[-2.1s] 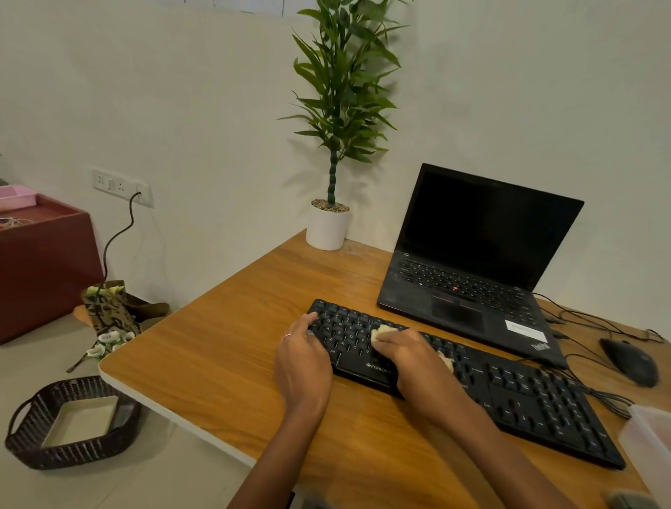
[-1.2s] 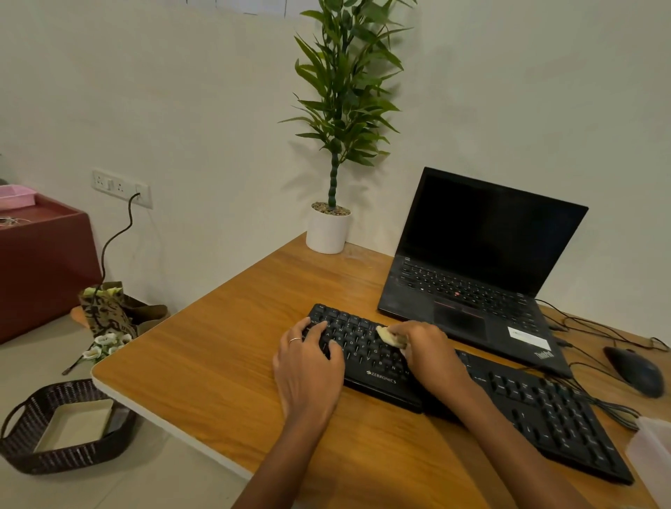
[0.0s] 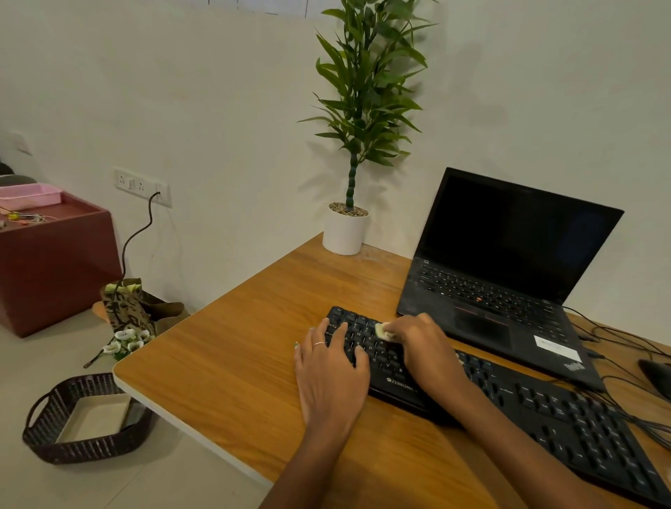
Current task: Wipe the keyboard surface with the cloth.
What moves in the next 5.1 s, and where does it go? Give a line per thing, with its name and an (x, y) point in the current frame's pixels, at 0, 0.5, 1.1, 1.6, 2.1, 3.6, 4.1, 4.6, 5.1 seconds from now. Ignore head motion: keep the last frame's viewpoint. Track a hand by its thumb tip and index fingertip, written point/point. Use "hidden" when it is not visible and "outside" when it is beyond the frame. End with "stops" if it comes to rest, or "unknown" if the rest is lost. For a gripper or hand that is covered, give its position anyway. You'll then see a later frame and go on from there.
beige cleaning cloth: (385, 332) (428, 345) (413, 338) (356, 314) (335, 315) (333, 339) (337, 336) (374, 351) (389, 364)
left hand: (358, 338)/(341, 312) (359, 337)/(340, 311) (352, 336)/(325, 303) (350, 338)/(320, 303) (329, 320)/(294, 294) (303, 318)/(308, 291) (307, 321)/(307, 292) (320, 322)/(328, 293) (332, 320)/(336, 297)
right hand: (407, 337)/(384, 322) (376, 344)/(353, 333) (356, 336)/(336, 326) (364, 318)/(345, 303) (352, 320)/(332, 307) (353, 351)/(321, 339) (352, 358)/(320, 350) (386, 370)/(361, 356) (399, 384)/(372, 367)

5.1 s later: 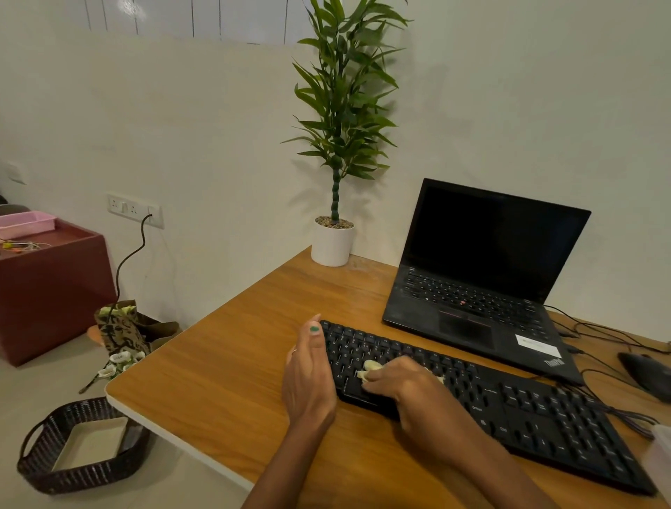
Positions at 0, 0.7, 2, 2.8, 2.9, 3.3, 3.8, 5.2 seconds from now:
beige cleaning cloth: (371, 368) (475, 373) (407, 343) (417, 339) (410, 338) (368, 329) (437, 343) (535, 375)
black external keyboard: (465, 396) (465, 397) (445, 387) stops
left hand: (311, 328)/(319, 307) (405, 379)/(399, 347) (437, 419)/(416, 351) stops
right hand: (382, 387)/(355, 372) (478, 344)/(469, 324) (368, 325)/(367, 332) (383, 333)/(376, 333) (375, 330)/(367, 329) (336, 320)/(329, 320) (400, 340)/(392, 339) (489, 363)/(480, 363)

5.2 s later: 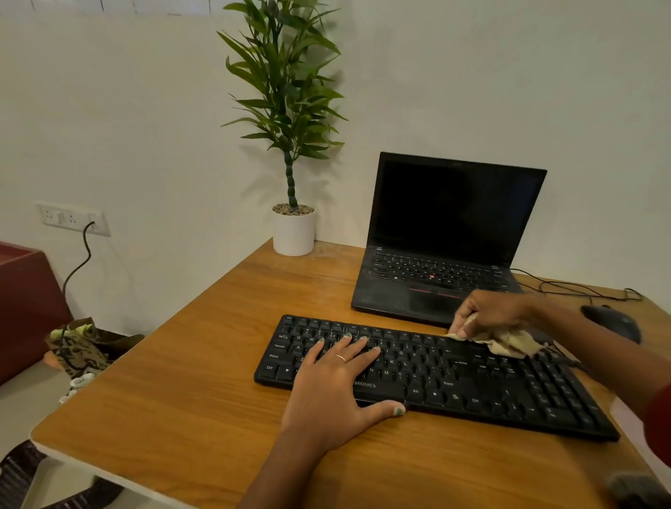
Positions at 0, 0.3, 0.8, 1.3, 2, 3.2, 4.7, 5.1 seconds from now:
beige cleaning cloth: (505, 342) (477, 341) (545, 357) (536, 363) (511, 365) (578, 391) (572, 471) (558, 439)
left hand: (406, 406)/(381, 336) (408, 406)/(382, 337) (411, 408)/(388, 341) (476, 428)/(447, 353) (472, 423)/(456, 360) (468, 433)/(436, 363) (449, 419)/(423, 361) (447, 416)/(421, 358)
right hand: (461, 336)/(452, 337) (434, 330)/(427, 334) (489, 340)/(479, 342) (486, 347)/(477, 348) (458, 344)/(448, 344) (544, 343)/(531, 334) (550, 403)/(535, 378) (540, 385)/(526, 359)

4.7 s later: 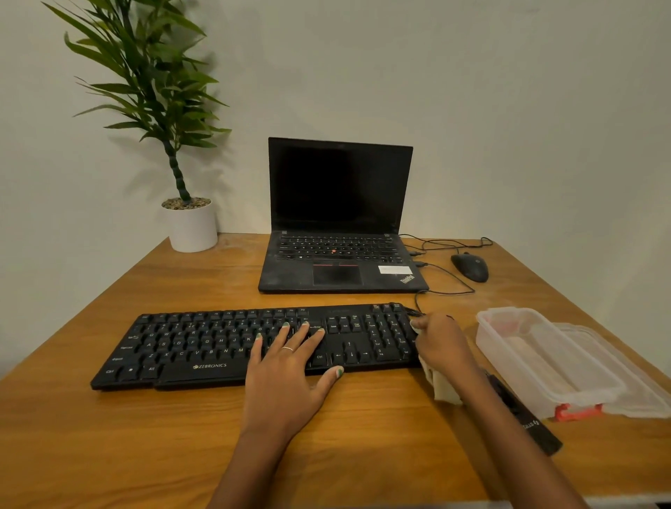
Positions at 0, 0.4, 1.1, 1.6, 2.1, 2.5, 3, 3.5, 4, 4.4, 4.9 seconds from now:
beige cleaning cloth: (440, 380) (432, 360) (432, 369) (427, 352) (429, 351) (477, 402) (481, 404) (472, 412) (477, 418) (453, 399) (373, 363)
left hand: (342, 365)/(323, 324) (339, 363)/(320, 322) (340, 364)/(320, 319) (341, 363)/(322, 322) (341, 363)/(320, 321) (340, 362)/(320, 322) (338, 358)/(320, 321) (327, 355)/(321, 322) (326, 354)/(320, 322) (307, 347)/(302, 320) (257, 348)/(251, 319)
right hand: (422, 334)/(413, 318) (415, 322)/(406, 305) (432, 335)/(417, 316) (430, 357)/(423, 337) (432, 355)/(421, 333) (415, 391)/(403, 364) (420, 377)/(409, 347) (404, 381)/(399, 340) (400, 378)/(396, 348) (392, 384)/(378, 362) (371, 366)/(367, 352)

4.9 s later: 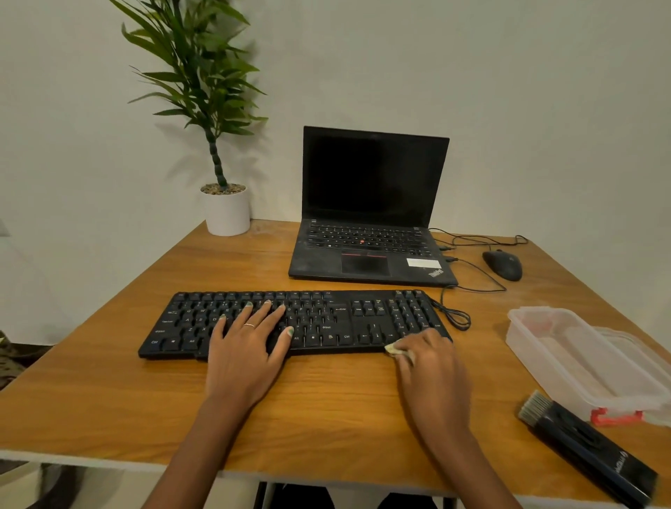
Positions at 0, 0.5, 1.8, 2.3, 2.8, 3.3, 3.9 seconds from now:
beige cleaning cloth: (399, 352) (356, 350) (354, 350) (361, 370) (337, 369) (295, 357) (260, 357)
left hand: (289, 328)/(282, 302) (289, 329)/(284, 303) (262, 317)/(261, 297) (194, 317)/(166, 306) (200, 314)/(170, 303) (173, 316)/(168, 301) (169, 318)/(168, 300)
right hand: (397, 354)/(394, 341) (357, 358)/(353, 347) (349, 350)/(343, 343) (290, 362)/(283, 350) (267, 391)/(258, 371) (234, 380)/(207, 358) (202, 396)/(193, 391)

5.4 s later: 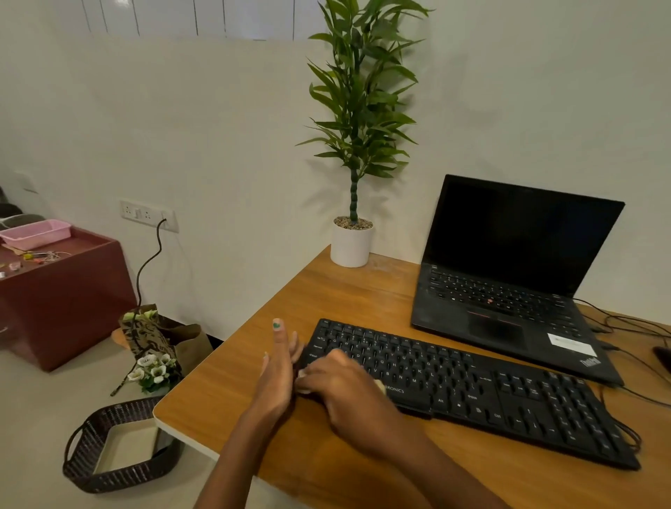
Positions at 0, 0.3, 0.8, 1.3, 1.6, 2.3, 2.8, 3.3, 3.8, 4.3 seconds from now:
beige cleaning cloth: (379, 387) (369, 313) (308, 338) (357, 306) (312, 334) (470, 422) (501, 478) (520, 497) outside outside
black external keyboard: (459, 386) (459, 386) (459, 386) (459, 386) (459, 386) (459, 386) (459, 386) (465, 388) (520, 388) (534, 389)
left hand: (279, 324)/(300, 328) (355, 376)/(354, 355) (388, 418)/(383, 355) (388, 416)/(383, 355) (388, 416)/(385, 354) (382, 409)/(379, 360) (409, 412)/(397, 360) (420, 416)/(403, 361) (481, 416)/(460, 361) (512, 428)/(486, 369)
right hand: (310, 383)/(290, 377) (364, 304)/(346, 292) (324, 333)/(299, 337) (324, 329)/(307, 334) (326, 329)/(305, 333) (471, 450)/(439, 394) (506, 453)/(496, 405) (496, 433)/(489, 396) (549, 430)/(544, 399) (575, 433)/(565, 395)

